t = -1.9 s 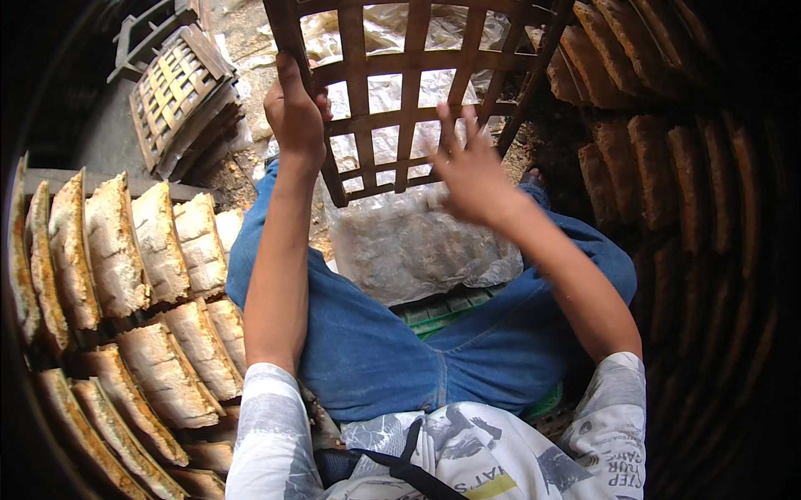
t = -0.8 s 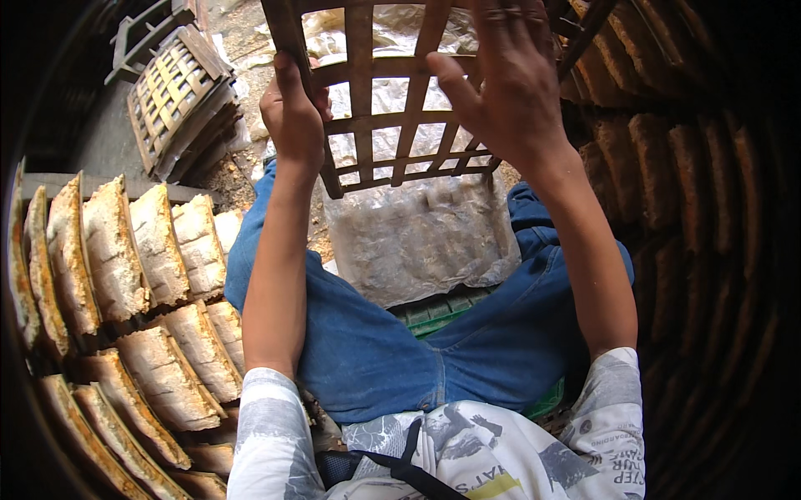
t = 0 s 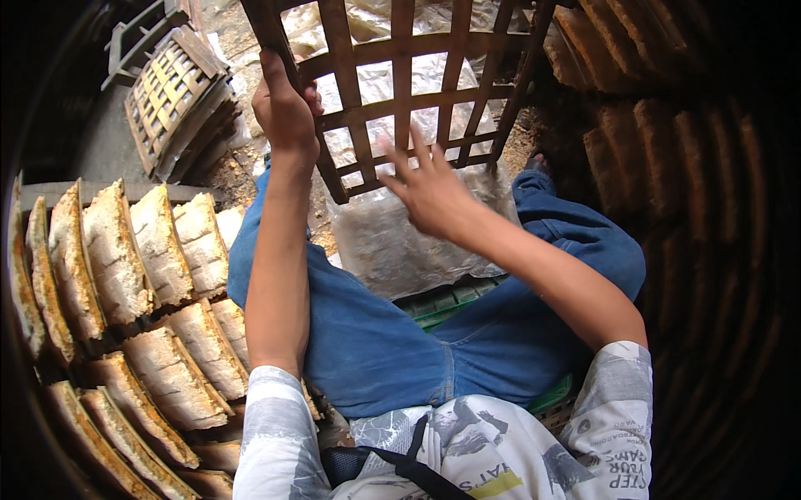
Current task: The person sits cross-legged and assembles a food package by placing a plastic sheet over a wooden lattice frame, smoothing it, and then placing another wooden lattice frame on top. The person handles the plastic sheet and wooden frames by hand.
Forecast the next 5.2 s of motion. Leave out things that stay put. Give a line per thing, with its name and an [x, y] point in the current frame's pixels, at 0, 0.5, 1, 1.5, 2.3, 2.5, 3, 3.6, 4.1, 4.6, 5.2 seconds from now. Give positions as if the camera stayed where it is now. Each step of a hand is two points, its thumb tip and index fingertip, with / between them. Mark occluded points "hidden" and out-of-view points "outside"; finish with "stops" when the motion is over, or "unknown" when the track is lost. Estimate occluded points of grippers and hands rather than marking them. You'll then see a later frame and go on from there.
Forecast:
wooden lattice frame: [403, 52] [407, 54] [410, 53] [395, 53] [418, 28] [414, 17] [474, 38] [417, 97] [410, 126] [410, 138] [405, 140]
left hand: [263, 53]/[302, 69] [271, 51]/[311, 68] [271, 49]/[309, 65] [251, 56]/[299, 63] [281, 49]/[343, 7] [278, 47]/[317, 18] [302, 64]/[295, 65] [315, 119]/[315, 123] [335, 159]/[319, 168] [339, 170]/[319, 173] [337, 155]/[319, 145]
right hand: [417, 196]/[391, 174] [382, 161]/[357, 136] [372, 193]/[350, 173] [394, 139]/[388, 108] [437, 84]/[406, 29] [462, 70]/[437, 24] [592, 56]/[580, 11] [524, 80]/[523, 95] [503, 117]/[511, 128] [498, 129]/[510, 138] [487, 153]/[499, 140]

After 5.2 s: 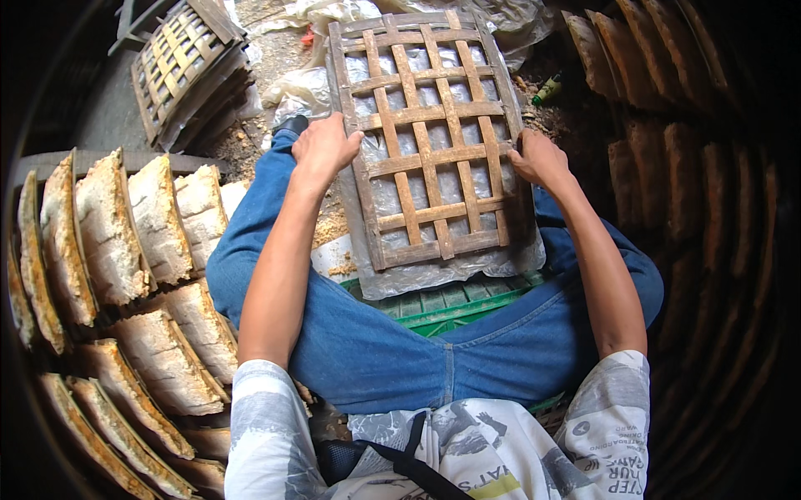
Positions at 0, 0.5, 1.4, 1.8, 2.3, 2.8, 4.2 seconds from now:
left hand: [357, 136]/[339, 123] [394, 176]/[397, 140] [404, 181]/[403, 155] [406, 184]/[400, 159] [404, 185]/[400, 158] [405, 161]/[395, 139] [397, 174]/[401, 163]
right hand: [512, 152]/[524, 139] [497, 162]/[486, 135] [491, 153]/[485, 145] [490, 160]/[485, 152] [484, 163]/[475, 154] [491, 136]/[480, 128] [476, 161]/[480, 151]

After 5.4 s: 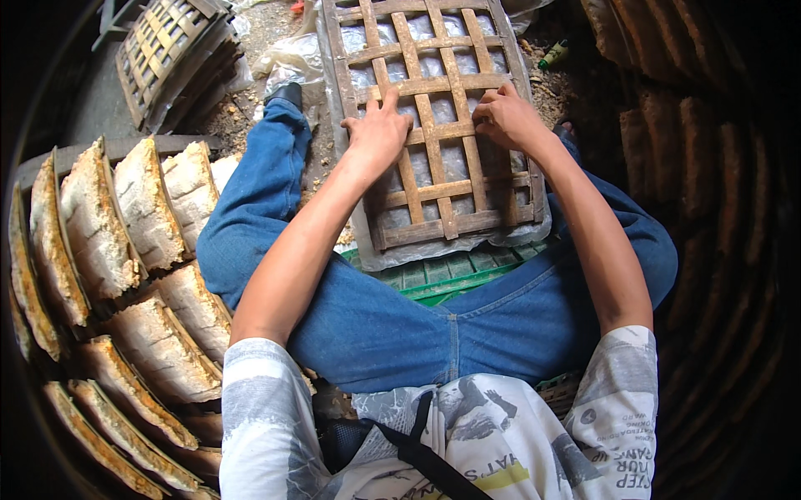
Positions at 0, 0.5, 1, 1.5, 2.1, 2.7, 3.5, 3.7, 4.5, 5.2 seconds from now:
left hand: [395, 135]/[401, 127] [398, 134]/[403, 127] [399, 135]/[405, 127] [400, 121]/[404, 106] [450, 96]/[447, 84] [451, 118]/[447, 101] [454, 140]/[447, 111] [437, 136]/[430, 110] [449, 91]/[447, 64] [430, 21]/outside
right hand: [480, 131]/[478, 119] [479, 132]/[480, 117] [480, 131]/[482, 117] [481, 130]/[479, 107] [654, 366]/[655, 362] [585, 399]/[595, 405] outside outside unknown

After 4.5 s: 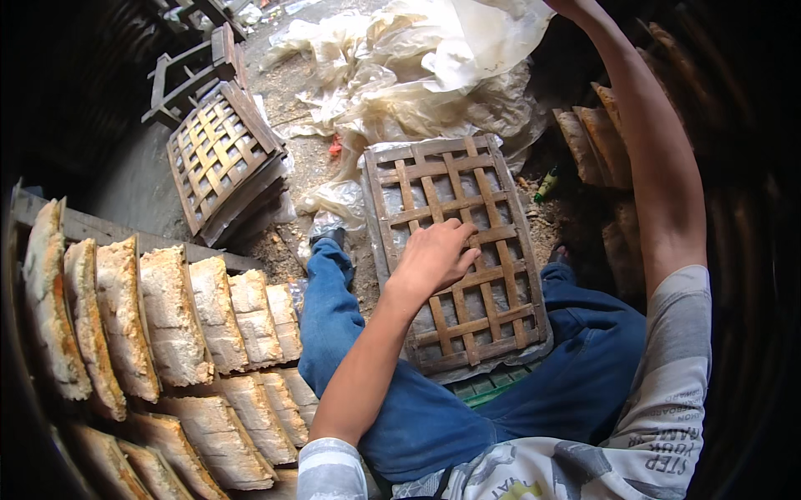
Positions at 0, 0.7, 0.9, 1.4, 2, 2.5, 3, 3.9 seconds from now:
translucent plastic sheet: [486, 40] [506, 62] [493, 106] [512, 177] [498, 197] [485, 167] [499, 116] [457, 213]
left hand: [475, 253]/[472, 230] [462, 200]/[413, 139] [494, 209]/[423, 141] [474, 223]/[476, 214] [472, 253]/[474, 236] [416, 185]/[409, 149] [355, 121]/[355, 116] [405, 286]/[408, 283]
right hand: outside outside [552, 80]/[560, 56] [564, 213]/[557, 181] [575, 217]/[565, 207] [563, 182]/[564, 176] [633, 102]/[629, 85] [549, 252]/[545, 247]

